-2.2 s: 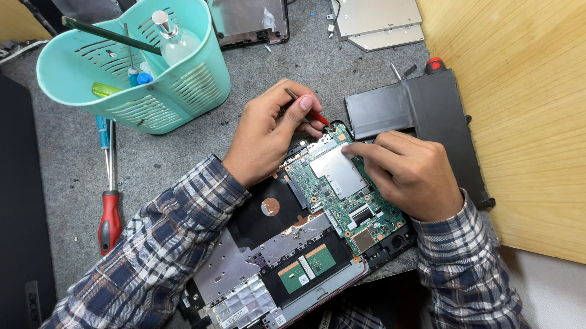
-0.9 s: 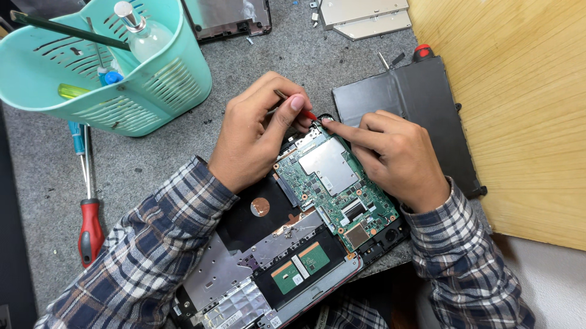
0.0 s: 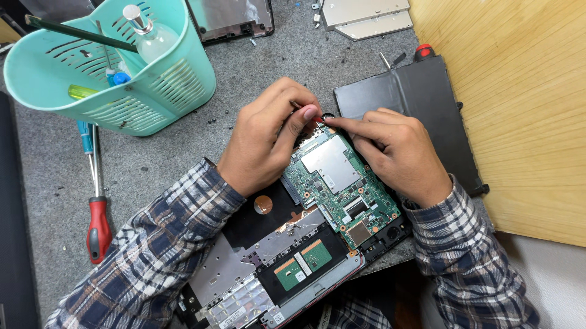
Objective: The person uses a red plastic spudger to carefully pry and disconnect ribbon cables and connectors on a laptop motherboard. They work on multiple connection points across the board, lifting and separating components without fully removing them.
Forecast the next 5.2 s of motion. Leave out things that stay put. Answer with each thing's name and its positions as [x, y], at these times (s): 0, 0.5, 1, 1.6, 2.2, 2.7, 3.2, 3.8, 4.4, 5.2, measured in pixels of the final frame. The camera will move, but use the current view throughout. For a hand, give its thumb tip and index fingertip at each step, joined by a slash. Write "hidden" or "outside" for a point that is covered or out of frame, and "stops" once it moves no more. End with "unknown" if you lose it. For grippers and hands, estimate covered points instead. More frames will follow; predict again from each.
small red precision screwdriver: [310, 115] [315, 119] [324, 115] [319, 100] [335, 95] [325, 103] [320, 99] [321, 94] [324, 97] [326, 90]
left hand: [311, 107]/[316, 115] [318, 115]/[323, 118] [326, 111]/[342, 98] [325, 96]/[325, 94] [345, 104]/[342, 94] [334, 104]/[325, 109] [336, 93]/[313, 105] [337, 94]/[310, 110] [339, 101]/[329, 102] [330, 88]/[339, 94]
right hand: [353, 131]/[327, 118] [355, 133]/[327, 117] [358, 131]/[331, 116] [321, 119]/[320, 111] [324, 103]/[334, 108] [320, 112]/[330, 119] [323, 108]/[329, 115] [323, 105]/[329, 109] [324, 108]/[330, 104] [318, 109]/[331, 107]

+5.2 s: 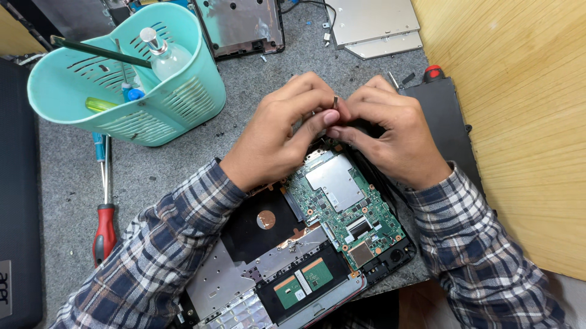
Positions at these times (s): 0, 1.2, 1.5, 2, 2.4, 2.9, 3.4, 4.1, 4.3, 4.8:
small red precision screwdriver: [333, 111] [326, 127] [337, 126] [341, 122] [346, 122] [333, 123] [330, 116] [340, 121] [345, 121] [339, 125]
left hand: [336, 111]/[346, 116] [355, 127]/[319, 126] [350, 130]/[336, 124] [345, 125]/[329, 126] [347, 129]/[328, 127] [341, 126]/[320, 125] [336, 127]/[322, 126] [342, 130]/[328, 124] [355, 127]/[327, 127] [346, 131]/[328, 128]
right hand: [325, 129]/[338, 127] [333, 124]/[344, 138] [332, 128]/[338, 132] [335, 122]/[344, 130] [341, 120]/[348, 135] [333, 131]/[342, 141] [329, 121]/[343, 141] [336, 129]/[352, 146] [340, 121]/[362, 151] [336, 127]/[358, 149]

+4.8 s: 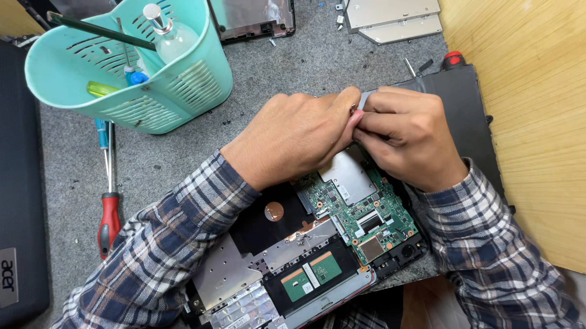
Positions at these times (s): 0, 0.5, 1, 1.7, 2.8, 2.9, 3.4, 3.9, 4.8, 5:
small red precision screwdriver: [353, 112] [356, 104] [349, 110] [342, 113] [291, 217] [292, 217] [284, 192] [257, 149] stops
left hand: [360, 118]/[340, 116] [362, 113]/[335, 109] [359, 114]/[339, 111] [350, 122]/[334, 117] [301, 210]/[298, 206] [302, 209]/[301, 206] [284, 182]/[284, 186] [255, 136]/[259, 144] [256, 139]/[260, 143] [257, 140]/[262, 145]
right hand: [349, 114]/[372, 138] [353, 106]/[377, 138] [345, 109]/[374, 136] [339, 116]/[349, 123] [365, 91]/[365, 103] [365, 93]/[366, 105] [366, 95]/[366, 107] [362, 99]/[364, 110] [321, 162]/[295, 153] [322, 165]/[294, 161]

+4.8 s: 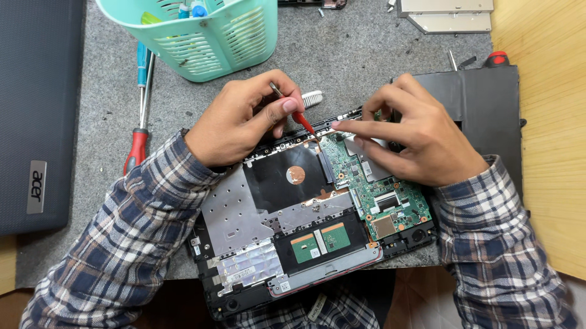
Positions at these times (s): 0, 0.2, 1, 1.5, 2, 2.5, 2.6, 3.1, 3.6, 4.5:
small red precision screwdriver: [295, 112] [295, 114] [295, 112] [307, 129] [299, 124] [300, 125] [303, 128] [305, 121] [304, 124] [329, 123]
left hand: [296, 102]/[298, 108] [297, 103]/[299, 110] [295, 102]/[297, 107] [311, 125]/[310, 123] [296, 114]/[299, 120] [298, 116]/[301, 120] [299, 122]/[305, 124] [305, 115]/[306, 116] [305, 119]/[305, 121] [315, 116]/[329, 126]
right hand: [352, 137]/[330, 123] [351, 141]/[326, 132] [350, 145]/[322, 138] [351, 145]/[323, 134] [354, 147]/[323, 138] [351, 141]/[323, 136] [353, 145]/[322, 138] [351, 142]/[324, 133] [350, 148]/[324, 137] [329, 150]/[325, 136]

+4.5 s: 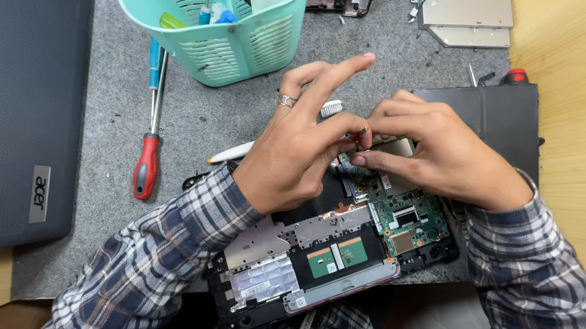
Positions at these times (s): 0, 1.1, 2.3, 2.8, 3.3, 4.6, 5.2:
left hand: [347, 130]/[363, 141] [358, 139]/[377, 138] [373, 141]/[381, 136] [379, 140]/[348, 144] [369, 143]/[345, 146] [372, 141]/[351, 138] [365, 148]/[347, 143]
right hand: [357, 164]/[353, 149] [354, 155]/[360, 153] [352, 147]/[354, 141] [363, 132]/[385, 148] [359, 143]/[376, 151] [359, 144]/[376, 151] [361, 141]/[383, 169]

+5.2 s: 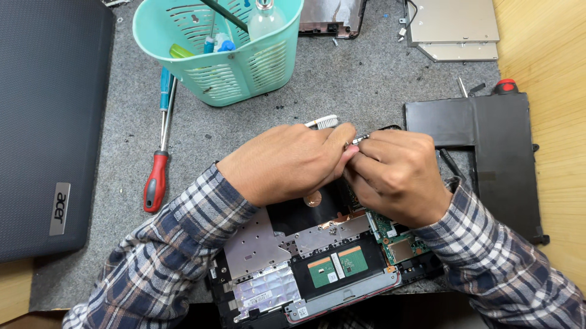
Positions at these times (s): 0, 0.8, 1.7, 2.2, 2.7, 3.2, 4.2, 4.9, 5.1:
small red precision screwdriver: [348, 148] [313, 186] [326, 198] [319, 193] [319, 191] [315, 185] [336, 170] stops
left hand: [352, 156]/[335, 152] [324, 178]/[301, 183] [334, 191]/[314, 191] [327, 183]/[311, 195] [326, 183]/[309, 190] [324, 174]/[306, 186] [338, 157]/[324, 183] stops
right hand: [347, 150]/[370, 176] [355, 138]/[361, 135] [354, 142]/[362, 140] [344, 217]/[331, 201] [334, 230]/[340, 215] [332, 217]/[338, 202] [361, 142]/[361, 138] [368, 172]/[360, 173] [369, 172]/[361, 172]

